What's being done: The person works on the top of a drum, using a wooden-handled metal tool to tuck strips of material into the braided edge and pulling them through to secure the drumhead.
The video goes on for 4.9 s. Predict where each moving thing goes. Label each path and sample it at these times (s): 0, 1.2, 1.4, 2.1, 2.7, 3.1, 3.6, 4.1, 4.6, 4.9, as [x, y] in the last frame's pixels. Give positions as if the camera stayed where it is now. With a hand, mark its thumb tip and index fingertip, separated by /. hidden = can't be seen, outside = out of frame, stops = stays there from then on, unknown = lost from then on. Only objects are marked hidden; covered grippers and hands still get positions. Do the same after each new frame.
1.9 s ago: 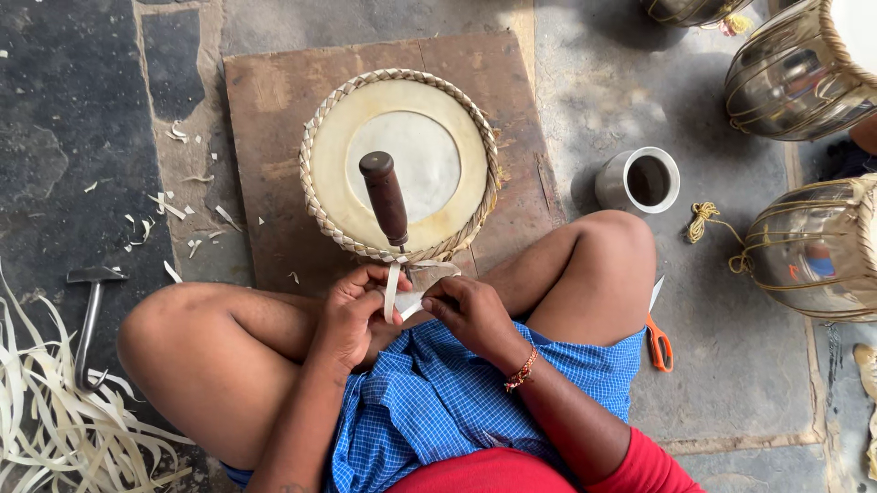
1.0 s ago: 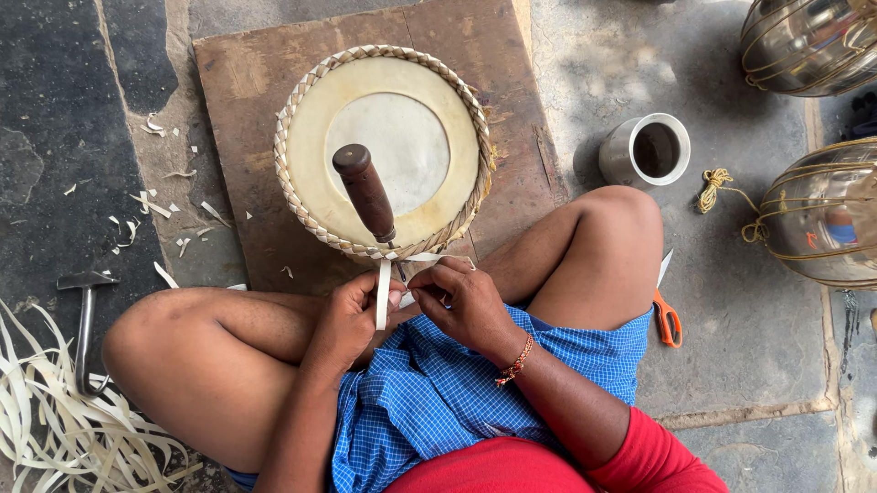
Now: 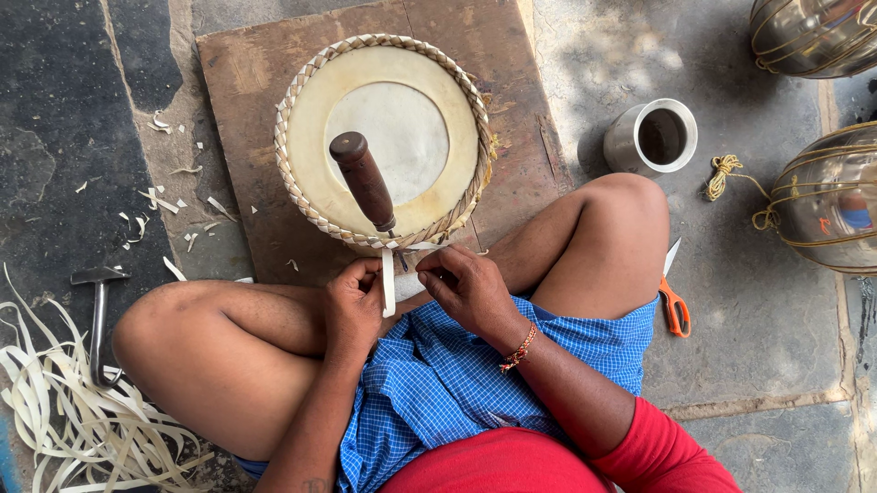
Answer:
wooden-handled awl: [364, 185] [364, 185] [364, 185] [364, 185] [423, 153] [471, 57] outside [413, 305] [395, 202] [395, 202]
drum with braided rim: [385, 144] [385, 144] [385, 144] [385, 144] [405, 148] [423, 131] [446, 134] [419, 112] [425, 107] [421, 104]
white hide strip: [388, 279] [390, 280] [390, 280] [398, 273] [427, 268] [478, 214] [474, 216] [451, 180] [465, 170] [464, 152]
left hand: [390, 269]/[391, 265] [404, 268]/[405, 265] [404, 269]/[406, 266] [409, 270]/[410, 264] [418, 259]/[398, 236] [469, 217]/[486, 155] [474, 204]/[481, 185] [457, 174]/[435, 137] [447, 183]/[444, 149] [464, 170]/[449, 141]
right hand: [423, 278]/[423, 269] [422, 278]/[421, 263] [416, 277]/[418, 261] [423, 235]/[437, 209] [423, 105]/[390, 107] [450, 55]/[471, 10] outside [468, 312]/[445, 293] [487, 114]/[492, 122] [459, 142]/[463, 131]

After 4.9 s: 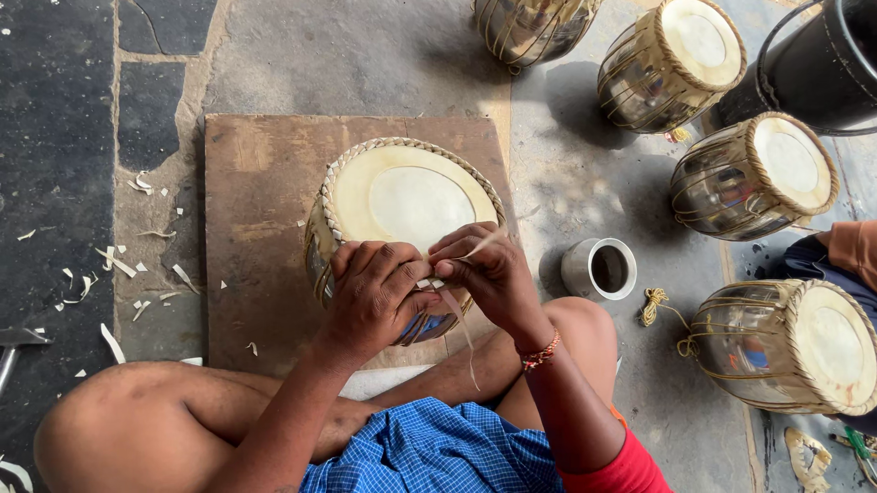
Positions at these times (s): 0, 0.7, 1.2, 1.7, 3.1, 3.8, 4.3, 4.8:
wooden-handled awl: [424, 364] [424, 364] [571, 357] [654, 275] [426, 155] [426, 248] [401, 303] [401, 303]
drum with braided rim: [406, 233] [350, 231] [379, 249] [400, 252] [380, 227] [378, 265] [388, 290] [384, 276]
white hide strip: [441, 281] [333, 215] [400, 278] [419, 308] [419, 303] [414, 358] [396, 381] [398, 406]
left hand: [440, 297]/[429, 270] [351, 242]/[322, 231] [407, 300]/[387, 287] [418, 342]/[411, 321] [430, 331]/[410, 308] [417, 359]/[402, 336] [401, 386]/[384, 372] [381, 381]/[363, 369]
right hand: [439, 272]/[441, 262] [434, 301]/[457, 290] [538, 299]/[553, 281] [615, 268]/[635, 255] [434, 103]/[398, 120] [429, 181]/[412, 209] [402, 428]/[414, 423] [401, 459]/[390, 451]

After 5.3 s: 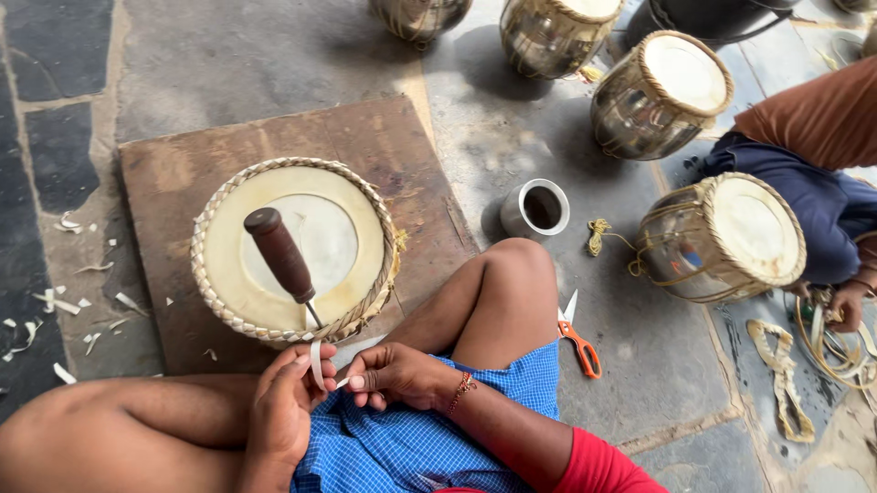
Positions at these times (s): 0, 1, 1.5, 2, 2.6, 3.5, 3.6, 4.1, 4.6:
wooden-handled awl: [282, 260] [282, 260] [282, 260] [282, 260] [282, 260] [282, 260] [282, 260] [282, 260] [291, 244]
left hand: [305, 358]/[325, 351] [329, 358]/[335, 354] [332, 358]/[337, 355] [318, 348]/[317, 348] stops
right hand: [350, 383]/[347, 387] [340, 359]/[339, 347] [343, 355]/[340, 343] [353, 338]/[354, 328] [353, 354]/[355, 343] [351, 356]/[351, 345] [351, 356]/[351, 345] [322, 307]/[336, 256] [250, 205]/[254, 203]

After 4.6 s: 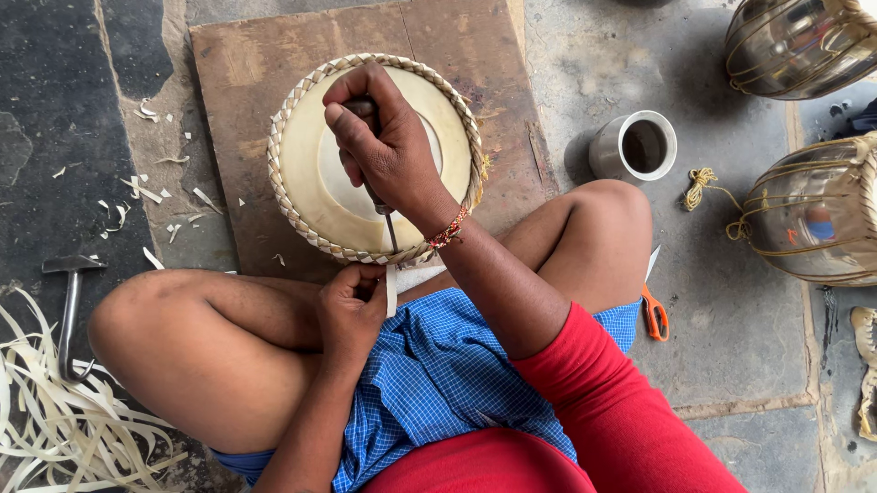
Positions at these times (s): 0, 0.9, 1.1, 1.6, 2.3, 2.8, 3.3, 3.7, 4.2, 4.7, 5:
white hide strip: [392, 288] [395, 283] [394, 286] [397, 286] [400, 282] [392, 286] [393, 284] [357, 273] [353, 270] [396, 277] [390, 252]
left hand: [389, 275]/[385, 271] [396, 268]/[392, 271] [396, 269]/[392, 271] [400, 268]/[396, 270] [403, 284]/[405, 278] [395, 279]/[400, 277] [390, 277]/[392, 278] [369, 260]/[366, 268] [376, 247]/[378, 227] [383, 279]/[376, 278] [388, 281]/[395, 265]
right hand: [335, 111]/[339, 109] [409, 232]/[437, 170] [415, 271]/[424, 216] [411, 262]/[407, 223] [436, 250]/[408, 222] [410, 266]/[407, 221] [411, 266]/[410, 220] [422, 248]/[416, 218] [422, 249]/[413, 220] [441, 263]/[421, 225] [384, 214]/[413, 141]

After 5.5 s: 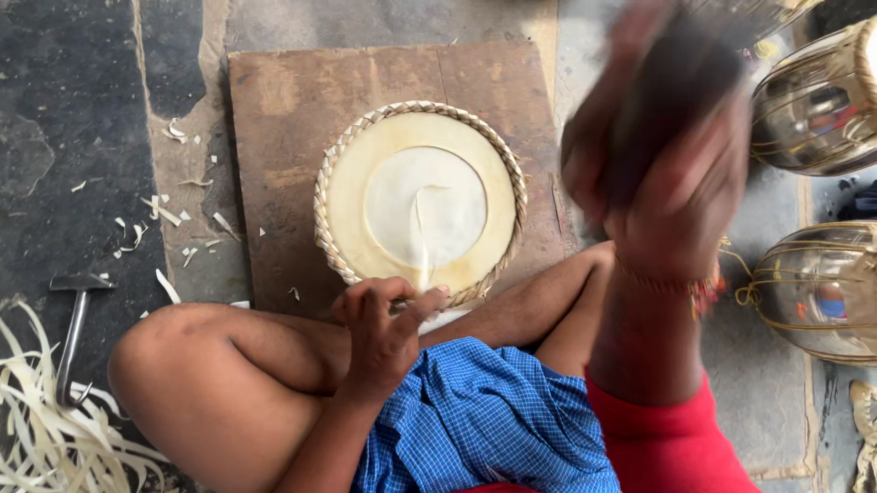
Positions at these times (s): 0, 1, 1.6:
wooden-handled awl: [665, 116] hidden [511, 285]
drum with braided rim: [419, 205] [432, 198] [431, 187]
white hide strip: [422, 253] [468, 246] [462, 216]
left hand: [420, 309]/[446, 296] [467, 279]/[461, 260] [471, 253]/[458, 237]
right hand: [642, 179]/[590, 159] [488, 253]/[496, 234] [575, 196]/[576, 208]

